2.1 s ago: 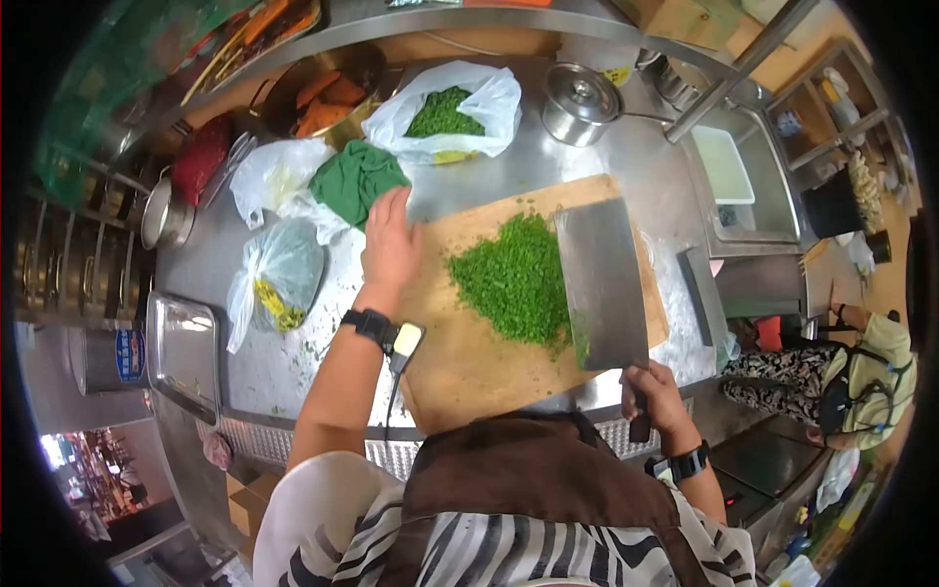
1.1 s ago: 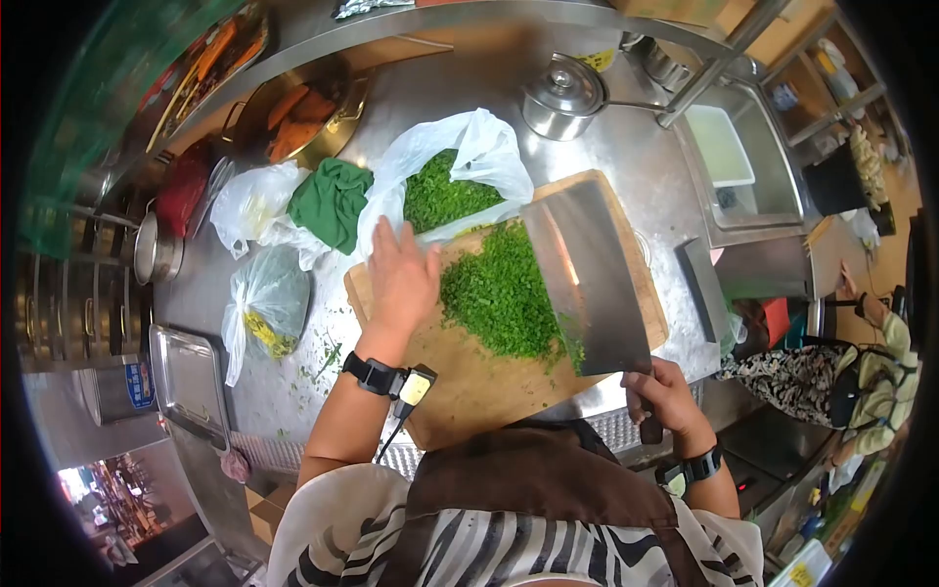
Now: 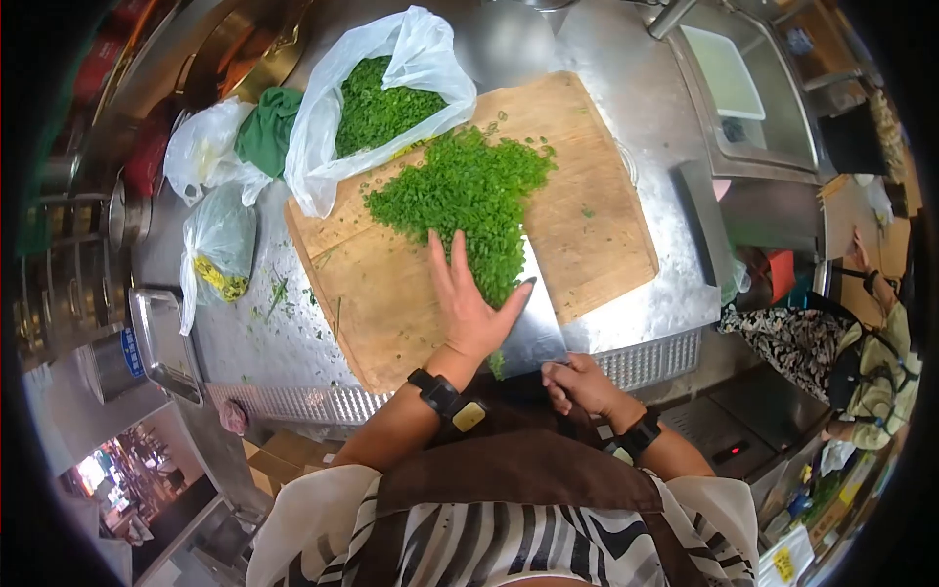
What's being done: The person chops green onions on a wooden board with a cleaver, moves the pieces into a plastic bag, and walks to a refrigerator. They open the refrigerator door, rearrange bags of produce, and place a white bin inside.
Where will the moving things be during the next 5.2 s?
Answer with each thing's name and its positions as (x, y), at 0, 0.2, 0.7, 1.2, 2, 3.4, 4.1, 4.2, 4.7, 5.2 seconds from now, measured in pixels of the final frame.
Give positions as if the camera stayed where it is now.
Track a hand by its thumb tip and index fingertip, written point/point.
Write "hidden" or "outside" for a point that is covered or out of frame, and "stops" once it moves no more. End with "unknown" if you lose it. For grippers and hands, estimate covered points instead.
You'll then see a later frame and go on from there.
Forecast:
cleaver with wooden handle: (531, 311) (511, 319) (411, 273) (327, 108) (397, 134) (413, 251) (373, 113) (424, 118) (527, 124) (402, 194)
pile of chopped green onions: (467, 203) (464, 205) (415, 158) (387, 74) (391, 198) (378, 158) (315, 22) (350, 102) (350, 102) (372, 164)
left hand: (523, 283)/(457, 232) (513, 288)/(440, 241) (453, 194)/(366, 138) (399, 87)/(357, 72) (335, 116)/(337, 102) (453, 192)/(372, 141) (374, 68)/(339, 49) (361, 75)/(334, 57) (374, 175)/(357, 151) (396, 171)/(374, 145)
right hand: (546, 367)/(552, 381) (536, 373)/(544, 384) (490, 317)/(499, 335) (449, 214)/(454, 226) (538, 277)/(540, 301) (492, 317)/(501, 335) (517, 273)/(520, 289) (543, 278)/(545, 294) (585, 239)/(585, 261) (472, 287)/(482, 304)

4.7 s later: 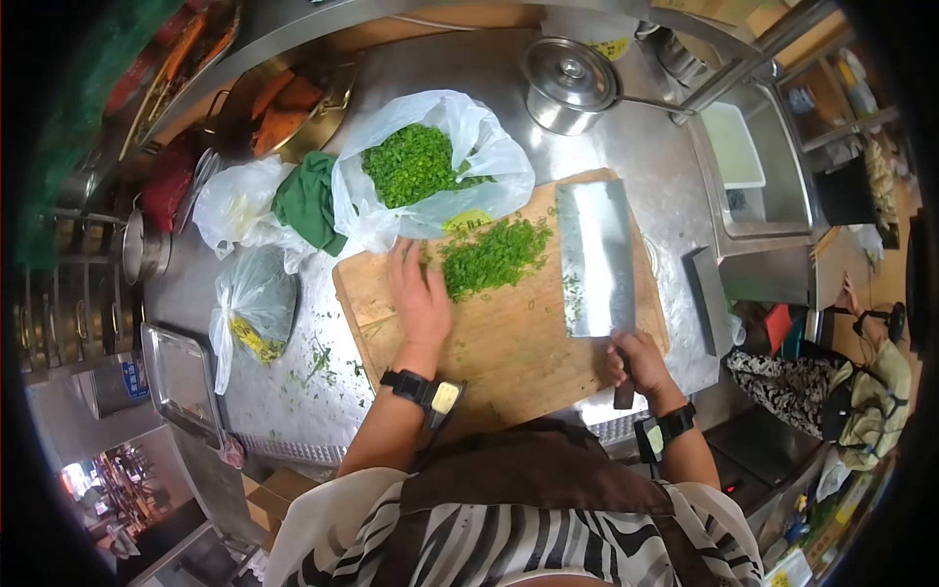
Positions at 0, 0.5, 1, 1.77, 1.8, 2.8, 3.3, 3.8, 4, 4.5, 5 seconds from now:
cleaver with wooden handle: (596, 261) (492, 318) (445, 315) (422, 193) (423, 196) (450, 196) (595, 315) (575, 344) (468, 416) (434, 485) hidden
pile of chopped green onions: (491, 257) (457, 281) (442, 249) (411, 153) (411, 153) (411, 153) (411, 153) (411, 153) (411, 153) (411, 153) hidden
left hand: (434, 269)/(417, 243) (458, 269)/(436, 241) (437, 239)/(416, 210) (448, 178)/(467, 152) (446, 172)/(464, 147) (334, 144)/(373, 142) (383, 153)/(360, 152) (360, 207)/(374, 180) (367, 346)/(330, 303) (384, 542)/(371, 533) (333, 566)/(323, 563)
right hand: (615, 332)/(614, 350) (519, 373)/(527, 387) (506, 373)/(511, 387) (482, 280)/(483, 295) (486, 285)/(486, 300) (476, 266)/(481, 283) (538, 342)/(530, 358) (548, 387)/(554, 388) (529, 421)/(527, 406) (395, 518)/(389, 507) (292, 560)/(295, 552)

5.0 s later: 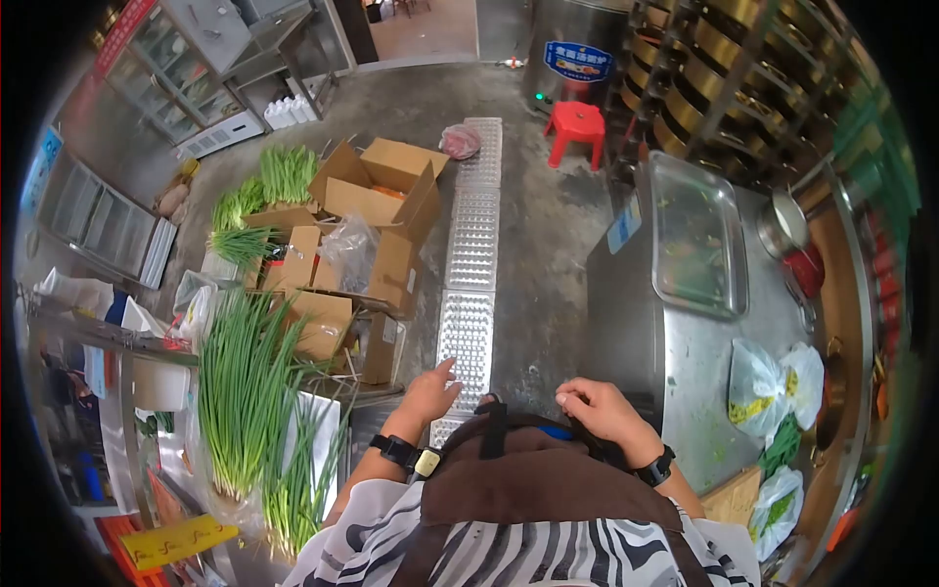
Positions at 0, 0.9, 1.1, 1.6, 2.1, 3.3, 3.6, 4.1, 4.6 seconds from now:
clear bag with red contents: (459, 142) (459, 142) (459, 142) (459, 142) (461, 150) (375, 159) (310, 232) (299, 273) (299, 273)
left hand: (459, 386)/(450, 358) (422, 317)/(415, 314) (417, 273)/(410, 278) (404, 179)/(403, 188) (453, 158)/(458, 167) (477, 187)/(481, 197) (485, 192)/(489, 201) (451, 198)/(454, 207) (417, 112)/(415, 126)
right hand: (562, 399)/(562, 396) (497, 103)/(498, 111) (489, 89)/(492, 95) (460, 86)/(465, 89) (439, 131)/(435, 130) (339, 116)/(338, 119) (289, 168)/(278, 170) (383, 107)/(378, 113) (440, 59)/(450, 59)

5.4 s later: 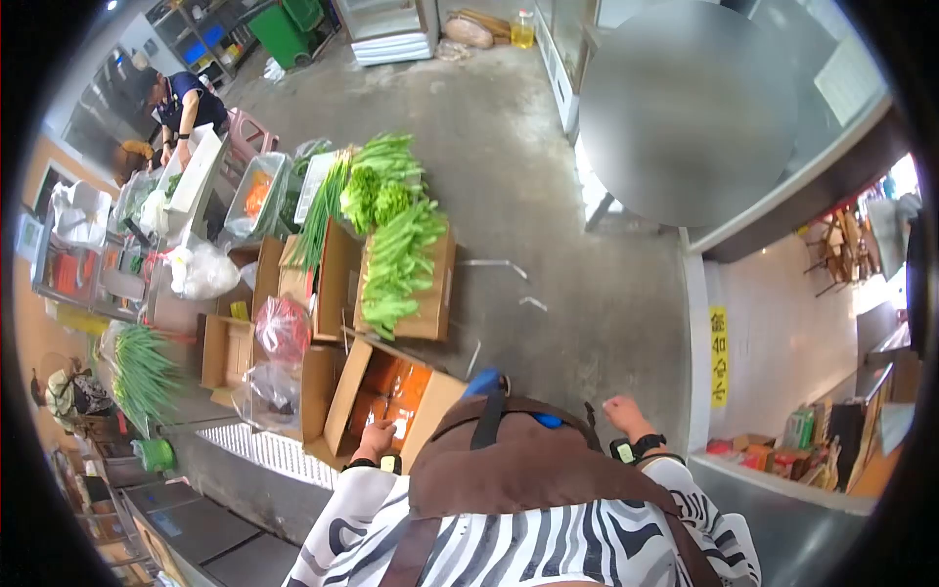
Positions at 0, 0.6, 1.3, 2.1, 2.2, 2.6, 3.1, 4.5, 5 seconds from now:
glass refrigerator door: hidden outside outside outside outside outside outside (519, 66) (519, 66)
white plastic bin: hidden hidden hidden hidden hidden hidden outside (602, 79) (563, 62)
left hand: (393, 428)/(391, 424) (431, 299)/(425, 301) (392, 121)/(389, 129) (396, 30)/(393, 35) (404, 14)/(401, 19) outside outside outside outside
right hand: (603, 402)/(605, 404) (602, 197)/(608, 206) (535, 55)/(540, 62) outside outside outside outside (588, 58)/(589, 61) (542, 45)/(541, 48)

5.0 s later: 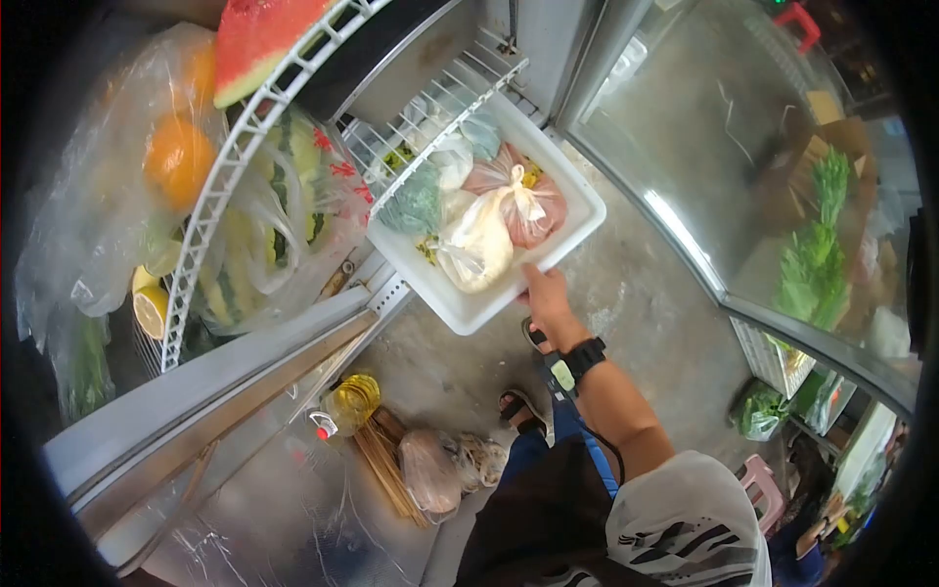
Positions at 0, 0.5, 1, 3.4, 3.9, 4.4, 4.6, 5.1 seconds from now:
knotted bag of greens with yellow label: (478, 136) (478, 136) (478, 136) hidden (434, 111) (512, 171) (521, 185) (503, 175)
right hand: (525, 263)/(520, 266) (541, 293)/(536, 293) (529, 281)/(521, 279) unknown

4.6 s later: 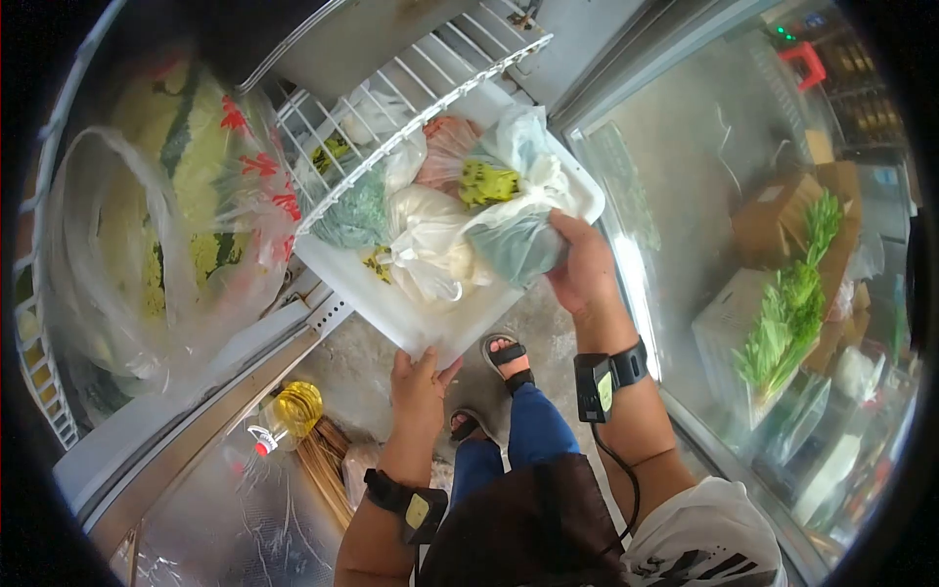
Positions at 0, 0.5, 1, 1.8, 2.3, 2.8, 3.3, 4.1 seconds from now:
glass refrigerator door: (756, 271) (756, 271) (756, 271) (756, 271) (756, 271) (756, 271) (874, 255) hidden
white plastic bin: (440, 227) (443, 232) (437, 225) (424, 165) (410, 118) (410, 118) (410, 118) hidden
knotted bag of greens with yellow label: (516, 208) (496, 190) (526, 222) (366, 181) (366, 181) hidden hidden hidden
left hand: (431, 347)/(427, 334) (430, 348)/(424, 328) (428, 345)/(421, 325) (404, 355)/(389, 320) (433, 476)/(438, 455) outside/(363, 576) outside unknown
right hand: (551, 212)/(533, 200) (512, 209)/(539, 161) (551, 212)/(533, 195) (447, 204)/(445, 195) (500, 319)/(483, 300) (784, 501)/(778, 479) (808, 560)/(806, 546) outside

